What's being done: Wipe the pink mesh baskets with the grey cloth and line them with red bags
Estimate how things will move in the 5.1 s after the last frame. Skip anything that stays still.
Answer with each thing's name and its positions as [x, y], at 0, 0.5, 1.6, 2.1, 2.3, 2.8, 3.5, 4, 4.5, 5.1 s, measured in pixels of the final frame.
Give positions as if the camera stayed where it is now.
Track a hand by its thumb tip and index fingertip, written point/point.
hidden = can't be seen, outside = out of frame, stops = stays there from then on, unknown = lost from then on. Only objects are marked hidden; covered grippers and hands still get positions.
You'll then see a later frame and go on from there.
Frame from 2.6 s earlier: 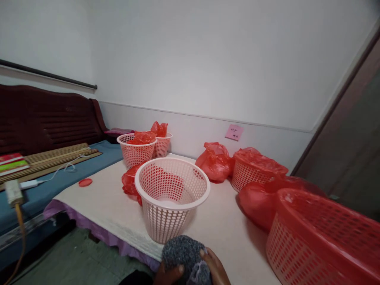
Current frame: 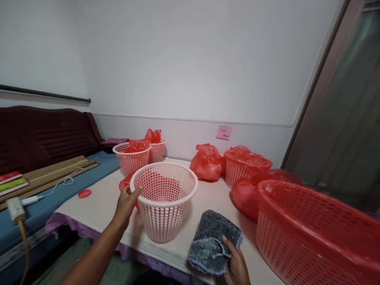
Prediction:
grey cloth: [214, 243] [243, 208] [228, 208] [232, 219] [228, 216] [232, 242] [249, 239] [261, 243] outside [267, 283]
pink mesh basket: [164, 200] [186, 223] [193, 241] [185, 242] [183, 243] [175, 232] [190, 244] [179, 229] [188, 226] [186, 226]
left hand: [143, 186]/[141, 182] [156, 222]/[152, 196] [158, 248]/[155, 220] [156, 263]/[155, 242] [152, 269]/[152, 258] [147, 269]/[137, 247] [159, 265]/[158, 248] [146, 257]/[142, 244] outside/[172, 283] [152, 270]/[152, 254]
right hand: [221, 235]/[221, 226] [239, 203]/[242, 192] [226, 205]/[230, 196] [229, 218]/[230, 215] [225, 216]/[224, 206] [223, 235]/[223, 231] [233, 243]/[233, 225] [236, 241]/[239, 233] outside/[213, 276] [240, 272]/[239, 257]

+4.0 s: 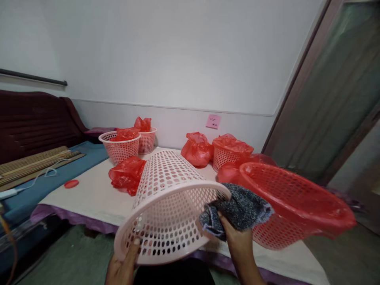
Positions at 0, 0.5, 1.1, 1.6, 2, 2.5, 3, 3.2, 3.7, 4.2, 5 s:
grey cloth: [237, 210] [215, 246] [239, 238] [210, 234] [217, 233] [224, 228] [177, 238] [171, 233] [186, 202] [203, 196] hidden
pink mesh basket: [169, 206] [178, 204] [176, 204] [168, 203] [166, 201] [164, 198] [176, 197] [187, 210] [188, 221] [187, 224] [196, 230]
left hand: [139, 230]/[135, 221] [167, 253]/[164, 248] [146, 240]/[145, 229] [176, 250]/[169, 239] unknown
right hand: [218, 210]/[221, 205] [201, 254]/[198, 239] [219, 233]/[220, 223] [196, 234]/[195, 229] [210, 232]/[206, 230] [216, 242]/[211, 236] [175, 275]/[168, 254] [167, 263]/[160, 248] [189, 199]/[192, 179] [208, 195]/[212, 183] unknown

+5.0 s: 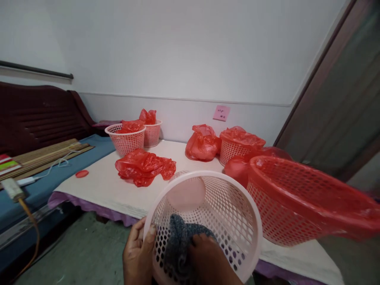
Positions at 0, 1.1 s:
left hand: [154, 223]/[149, 220] [163, 230]/[159, 230]

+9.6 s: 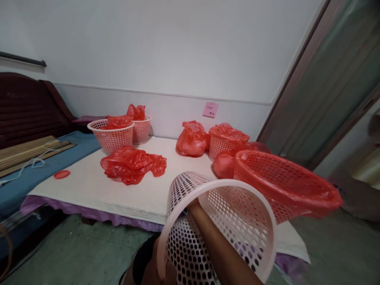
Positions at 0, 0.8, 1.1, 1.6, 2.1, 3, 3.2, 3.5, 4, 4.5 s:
grey cloth: hidden [180, 224] [171, 223] [161, 229] [181, 225] [177, 234] [176, 223] [157, 226] [172, 224] [185, 211]
pink mesh basket: hidden [206, 230] [195, 224] [193, 219] [194, 222] [197, 215] [198, 205] [188, 209] [194, 219] [198, 225]

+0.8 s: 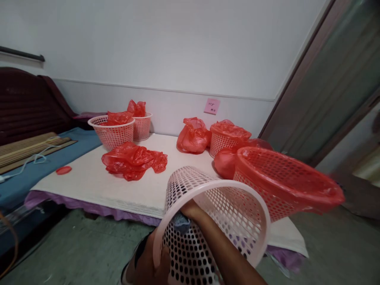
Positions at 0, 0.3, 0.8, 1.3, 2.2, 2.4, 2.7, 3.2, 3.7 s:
grey cloth: [181, 219] [172, 218] [162, 224] [182, 220] [178, 228] [177, 218] [159, 221] [173, 218] [185, 207]
pink mesh basket: [207, 225] [196, 219] [194, 214] [195, 217] [199, 210] [199, 200] [189, 204] [195, 214] [199, 220]
left hand: [164, 242]/[163, 232] [158, 231]/[155, 220] [155, 216]/[150, 210] [155, 209]/[149, 206] [165, 188]/[161, 187] [163, 204]/[157, 199] [147, 219]/[146, 217] [152, 222]/[152, 216] [152, 225]/[153, 218]
right hand: [172, 202]/[171, 198] [174, 222]/[166, 210] [161, 234]/[157, 234] [197, 236]/[190, 236] [171, 260]/[171, 247] [170, 248]/[167, 235] [156, 251]/[150, 226] [182, 230]/[171, 221] [180, 213]/[176, 211]

